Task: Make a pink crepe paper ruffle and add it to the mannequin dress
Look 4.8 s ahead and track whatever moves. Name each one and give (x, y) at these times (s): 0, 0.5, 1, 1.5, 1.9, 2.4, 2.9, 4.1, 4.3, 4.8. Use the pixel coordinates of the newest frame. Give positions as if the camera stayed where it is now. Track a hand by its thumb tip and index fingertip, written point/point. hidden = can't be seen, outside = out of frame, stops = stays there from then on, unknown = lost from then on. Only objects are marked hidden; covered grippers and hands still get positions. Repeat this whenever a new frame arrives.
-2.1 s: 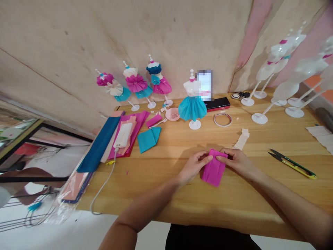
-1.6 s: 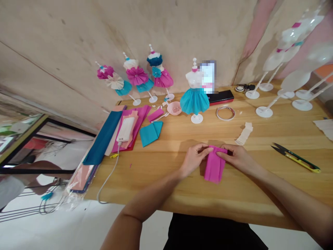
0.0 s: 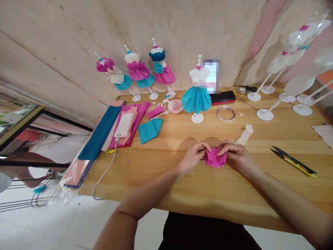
long pink crepe paper strip: (216, 158) (213, 155) (214, 151) (215, 154) (214, 157) (215, 157) (213, 158) (211, 159) (211, 158) (206, 153)
black and yellow thread snips: (295, 162) (295, 162) (295, 162) (295, 162) (295, 162) (295, 162) (295, 162) (295, 162) (295, 162) (285, 157)
right hand: (222, 153)/(220, 155) (221, 152)/(216, 154) (219, 151)/(213, 142) (219, 153)/(214, 143) (221, 154)/(217, 148) (223, 154)/(220, 154) (221, 153)/(217, 155) (218, 156)/(221, 157) (217, 155)/(220, 157) (253, 144)/(250, 136)

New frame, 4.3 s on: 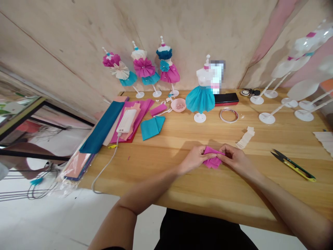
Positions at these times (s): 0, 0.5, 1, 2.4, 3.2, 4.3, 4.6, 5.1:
long pink crepe paper strip: (213, 158) (208, 152) (205, 146) (212, 150) (211, 154) (206, 145) (207, 146) (208, 147)
black and yellow thread snips: (293, 165) (283, 160) (276, 157) (228, 150) (228, 150) (222, 153) (220, 153) (219, 153)
left hand: (217, 155)/(214, 156) (213, 152)/(211, 149) (206, 142)/(208, 139) (214, 150)/(215, 149) (214, 154)/(215, 146) (207, 147)/(209, 138) (208, 149)/(211, 140) (208, 150)/(211, 141)
right hand: (219, 155)/(221, 157) (256, 145)/(252, 138) (278, 160)/(272, 160) (218, 146)/(221, 149) (221, 146)/(219, 148) (220, 148)/(218, 157) (218, 149)/(219, 159) (218, 149)/(220, 159)

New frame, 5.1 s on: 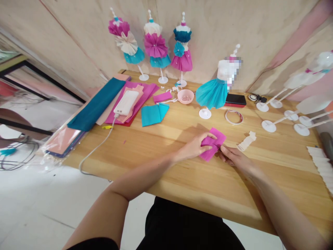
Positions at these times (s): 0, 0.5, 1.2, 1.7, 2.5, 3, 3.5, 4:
long pink crepe paper strip: (212, 144) (212, 145) (212, 146) (213, 146) (214, 148) (215, 149) (215, 152) (216, 153)
left hand: (212, 148)/(217, 139) (212, 148)/(217, 140) (212, 148)/(217, 140) (213, 149)/(217, 140) (214, 151)/(219, 142) (215, 153)/(220, 144) (216, 154)/(221, 146) (217, 157)/(222, 148)
right hand: (222, 148)/(222, 158) (222, 148)/(223, 158) (220, 149)/(218, 155) (220, 149)/(218, 156) (219, 150)/(218, 157) (219, 150)/(217, 155) (218, 150)/(219, 156) (218, 151)/(216, 154)

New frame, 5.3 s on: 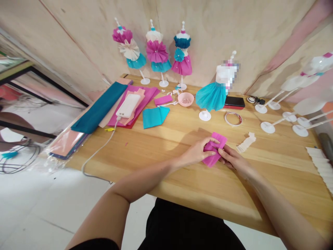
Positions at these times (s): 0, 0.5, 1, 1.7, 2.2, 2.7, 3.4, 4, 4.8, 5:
long pink crepe paper strip: (214, 150) (214, 152) (214, 158) (214, 158) (210, 158) (213, 166) (211, 154) (212, 146) (202, 140) (196, 128)
black and yellow thread snips: hidden hidden hidden hidden (251, 139) (263, 145) stops
small folded pink crepe paper piece: hidden hidden hidden hidden (216, 137) (227, 147) (240, 144) stops
left hand: (216, 153)/(219, 143) (217, 156)/(221, 146) (217, 158)/(223, 150) (216, 159)/(223, 150) (216, 156)/(217, 140) (220, 165)/(224, 147) (217, 152)/(213, 133) (210, 137)/(211, 137) unknown
right hand: (220, 150)/(213, 147) (219, 150)/(214, 150) (217, 152)/(212, 150) (216, 152)/(212, 152) (245, 141)/(244, 138) (228, 148)/(224, 140) (215, 159)/(213, 149) (219, 153)/(220, 140) (215, 163)/(216, 162) (221, 153)/(223, 158)

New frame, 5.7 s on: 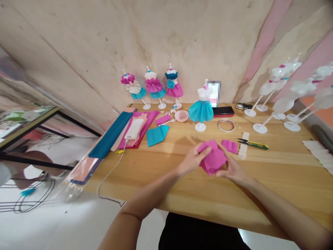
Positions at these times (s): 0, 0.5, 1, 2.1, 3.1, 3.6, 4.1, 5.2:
long pink crepe paper strip: (212, 158) (200, 151) (210, 159) (206, 158) (208, 155) (197, 141) (200, 167) (203, 149)
left hand: (209, 147)/(212, 146) (174, 126)/(173, 126) (201, 145)/(202, 133) (182, 142)/(181, 131) (189, 146)/(188, 136) (187, 146)/(181, 145) (202, 180)/(206, 173) (212, 157)/(211, 142)

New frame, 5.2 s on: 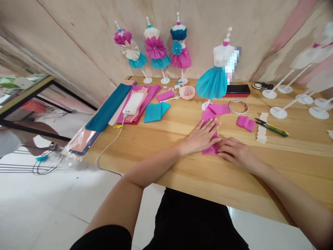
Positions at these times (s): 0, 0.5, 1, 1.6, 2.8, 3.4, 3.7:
long pink crepe paper strip: (210, 130) (212, 127) (210, 123) (210, 127) stops
left hand: (220, 140)/(221, 123) (218, 135)/(218, 122) (220, 139)/(217, 139) (209, 154)/(207, 151) (207, 151)/(205, 151) stops

